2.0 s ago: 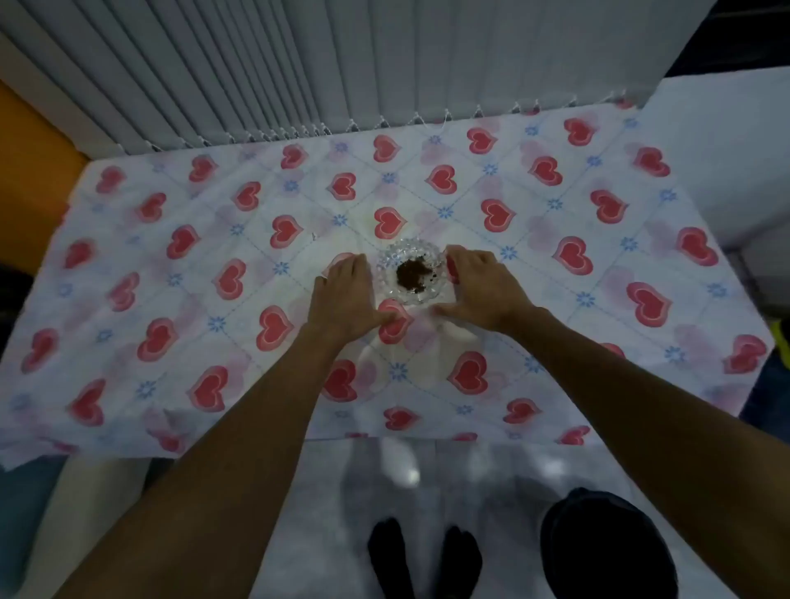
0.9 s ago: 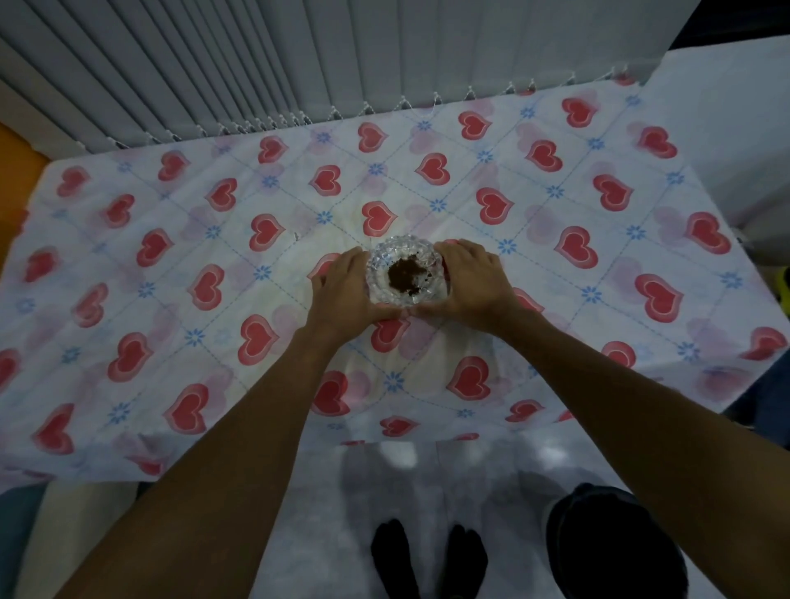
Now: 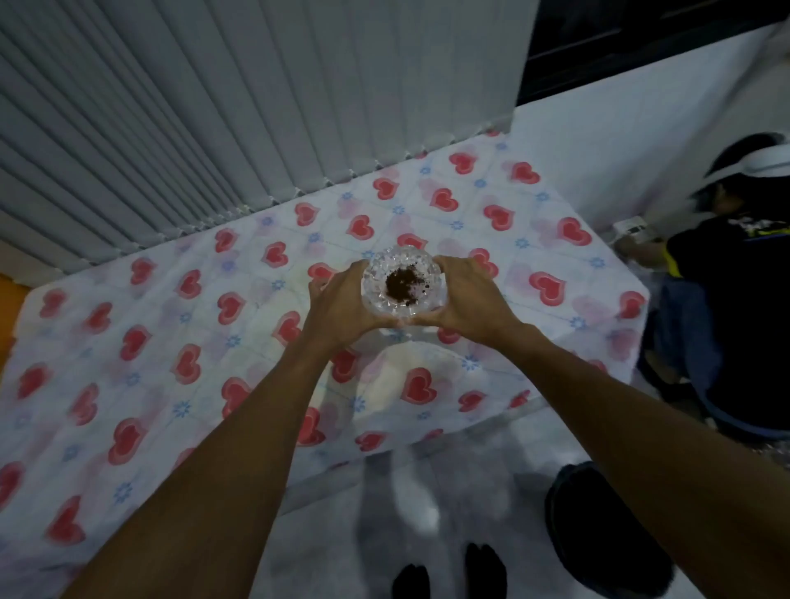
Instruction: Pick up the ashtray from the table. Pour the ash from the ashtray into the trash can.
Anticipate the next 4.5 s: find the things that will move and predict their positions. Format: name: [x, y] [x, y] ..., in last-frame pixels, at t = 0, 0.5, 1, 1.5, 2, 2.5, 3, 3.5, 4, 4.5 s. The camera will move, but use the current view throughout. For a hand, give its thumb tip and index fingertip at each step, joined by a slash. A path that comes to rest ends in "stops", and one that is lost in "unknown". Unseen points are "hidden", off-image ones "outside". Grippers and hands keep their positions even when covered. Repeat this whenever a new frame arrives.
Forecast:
clear glass ashtray: [402, 283] [545, 338] [757, 508] outside [713, 566] [633, 544] [623, 530] stops
left hand: [411, 319]/[378, 264] [541, 384]/[522, 301] [747, 578]/[729, 454] outside outside/[700, 531] [623, 575]/[628, 521] [612, 555]/[615, 500] [598, 551]/[603, 499] [603, 531]/[600, 507] [621, 516]/[584, 519]
right hand: [400, 322]/[423, 270] [526, 387]/[573, 335] [713, 553]/[779, 499] outside [685, 593]/[730, 565] [613, 561]/[647, 537] [607, 551]/[648, 529] [601, 551]/[642, 527] [623, 547]/[632, 543] [642, 536]/[633, 560]

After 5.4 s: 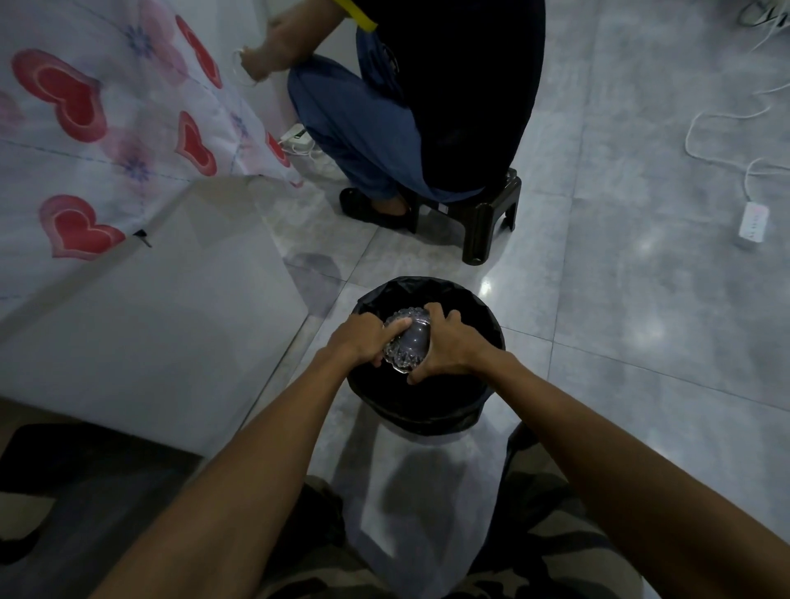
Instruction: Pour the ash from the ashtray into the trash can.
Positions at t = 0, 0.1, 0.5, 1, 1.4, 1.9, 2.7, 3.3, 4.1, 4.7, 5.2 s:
clear glass ashtray: [411, 340] [410, 341] [407, 346] [406, 351] [419, 355] [423, 356] [396, 382] [397, 391] [417, 369] [425, 340] [430, 342]
left hand: [411, 320]/[381, 358] [410, 323]/[380, 358] [408, 323]/[384, 351] [397, 318]/[378, 339] [374, 314]/[357, 285] [373, 316]/[379, 278] [370, 323]/[386, 283] [369, 326]/[386, 286] [379, 325]/[384, 288] [402, 375]/[405, 301] [421, 388]/[413, 309]
right hand: [408, 382]/[428, 307] [408, 384]/[427, 316] [401, 385]/[423, 313] [398, 388]/[414, 315] [415, 394]/[425, 319] [425, 394]/[425, 316] [414, 417]/[385, 340] [419, 425]/[386, 349] [424, 406]/[417, 331] [422, 319]/[414, 336] [440, 320]/[439, 325]

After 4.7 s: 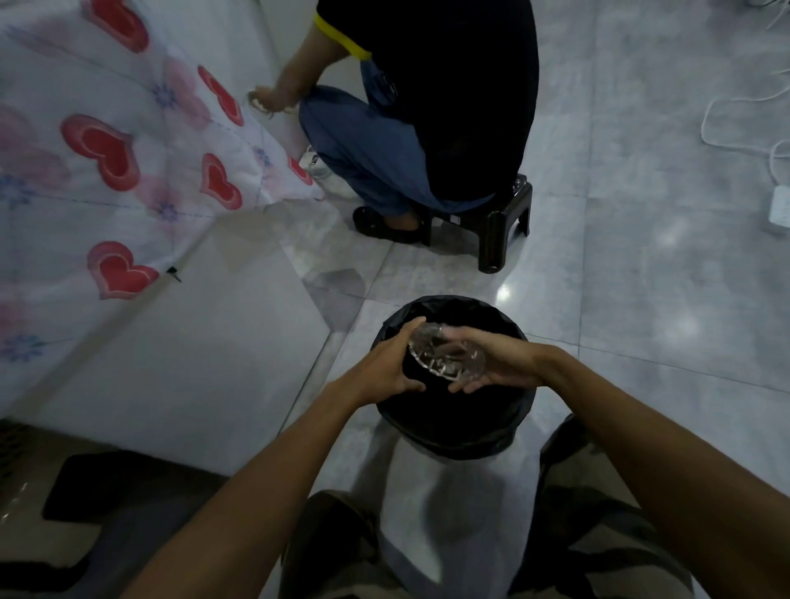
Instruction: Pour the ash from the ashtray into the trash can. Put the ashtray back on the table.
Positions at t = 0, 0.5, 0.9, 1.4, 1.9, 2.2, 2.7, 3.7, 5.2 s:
clear glass ashtray: [446, 353] [451, 355] [458, 353] [457, 330] [419, 109] hidden hidden hidden outside
left hand: [425, 389]/[423, 316] [445, 402]/[431, 323] [454, 402]/[437, 328] [461, 377]/[425, 318] [415, 187]/[364, 117] unknown
right hand: [441, 333]/[435, 350] [459, 333]/[458, 337] [465, 393]/[474, 321] [468, 370]/[471, 301] [446, 146]/[448, 76] unknown

